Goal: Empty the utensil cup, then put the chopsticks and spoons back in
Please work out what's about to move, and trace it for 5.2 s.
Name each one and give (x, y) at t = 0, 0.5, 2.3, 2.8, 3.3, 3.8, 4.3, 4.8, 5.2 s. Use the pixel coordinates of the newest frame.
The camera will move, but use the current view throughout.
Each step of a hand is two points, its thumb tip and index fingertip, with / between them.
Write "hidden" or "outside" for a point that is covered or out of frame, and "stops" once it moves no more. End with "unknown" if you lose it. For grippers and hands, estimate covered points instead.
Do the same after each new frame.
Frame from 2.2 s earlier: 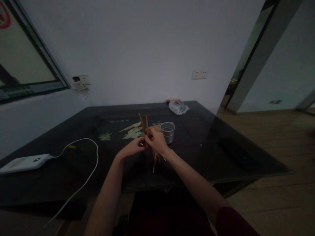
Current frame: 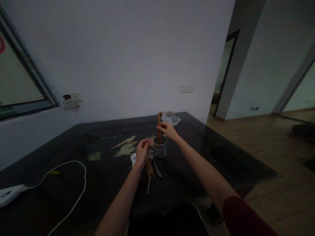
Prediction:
pair of wooden chopsticks: (148, 167) (148, 167) (148, 167) (148, 167) (148, 167) (148, 167) (146, 163) (143, 151) (151, 132)
left hand: (150, 142)/(150, 141) (158, 149)/(153, 139) (163, 150)/(158, 140) (157, 154)/(150, 140) (147, 154)/(144, 155) (148, 154)/(143, 154) (147, 153)/(142, 153) (141, 143)/(142, 144) (141, 127)/(140, 125)
right hand: (157, 128)/(159, 130) (157, 129)/(159, 131) (159, 132)/(160, 128) (173, 149)/(171, 142) (169, 152)/(170, 144) (166, 156)/(167, 145) stops

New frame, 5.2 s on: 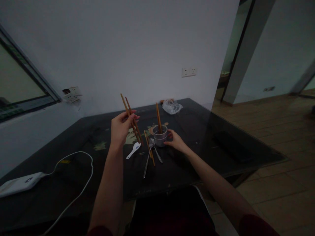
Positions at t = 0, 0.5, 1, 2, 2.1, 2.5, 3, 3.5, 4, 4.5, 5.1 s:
pair of wooden chopsticks: (131, 119) (151, 105) (154, 117) (164, 120) (165, 120) (168, 118) (168, 117) (167, 117) (157, 119) (159, 119) (159, 118)
left hand: (136, 116)/(136, 114) (153, 101)/(152, 97) (157, 115)/(156, 112) (161, 122)/(161, 120) (162, 122)/(160, 118) (170, 126)/(165, 120) (168, 124)/(164, 121) (167, 123)/(164, 121) (161, 121)/(156, 121) (160, 123)/(159, 121) (162, 122)/(162, 118)

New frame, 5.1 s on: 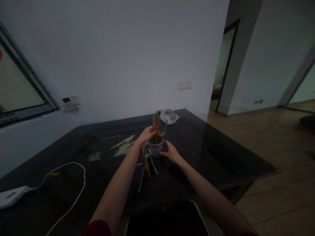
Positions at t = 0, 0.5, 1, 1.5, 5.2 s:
pair of wooden chopsticks: (147, 162) (147, 162) (147, 162) (147, 162) (132, 129)
left hand: (158, 133)/(159, 128) (164, 137)/(156, 124) (162, 134)/(158, 128) (160, 131)/(159, 131) unknown
right hand: (160, 154)/(162, 142) (160, 153)/(161, 142) (160, 154)/(162, 142) (160, 153)/(162, 142) (130, 128)/(133, 127)

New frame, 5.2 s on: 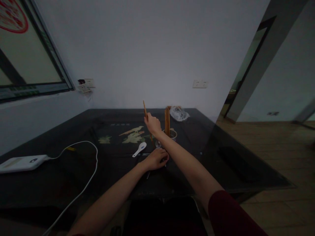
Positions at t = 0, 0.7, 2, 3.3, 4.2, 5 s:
pair of wooden chopsticks: (147, 119) (149, 130) (173, 123) (170, 123) stops
small metal spoon: (151, 170) (151, 170) (151, 170) (151, 170) (152, 165) (147, 162)
right hand: (145, 118)/(147, 118) (147, 132)/(148, 130) (171, 125)/(173, 125) (178, 139)/(175, 133) (170, 150)/(170, 136) (169, 150)/(169, 136)

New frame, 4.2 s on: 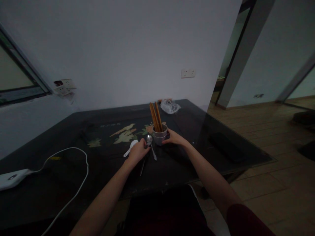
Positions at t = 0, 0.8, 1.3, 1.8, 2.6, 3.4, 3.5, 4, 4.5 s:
small metal spoon: (144, 161) (138, 159) (144, 127) (154, 113) (156, 124) stops
left hand: (149, 147)/(146, 145) (146, 146)/(145, 148) (145, 124)/(143, 126) (155, 109)/(154, 111) (156, 121)/(155, 122) (156, 122)/(154, 124) (156, 122)/(154, 124) (154, 123)/(152, 125) (146, 131)/(147, 134)

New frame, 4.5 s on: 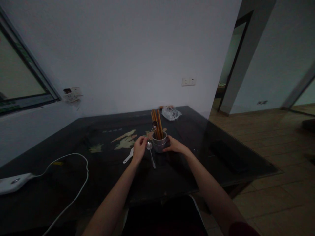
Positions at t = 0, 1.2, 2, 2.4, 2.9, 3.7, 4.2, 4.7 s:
large metal spoon: (151, 154) hidden (160, 154) (163, 119) (162, 128) (160, 134) stops
left hand: (147, 138)/(148, 141) (141, 137)/(144, 143) (139, 135)/(143, 141) (146, 139)/(148, 143) (148, 140)/(150, 144) stops

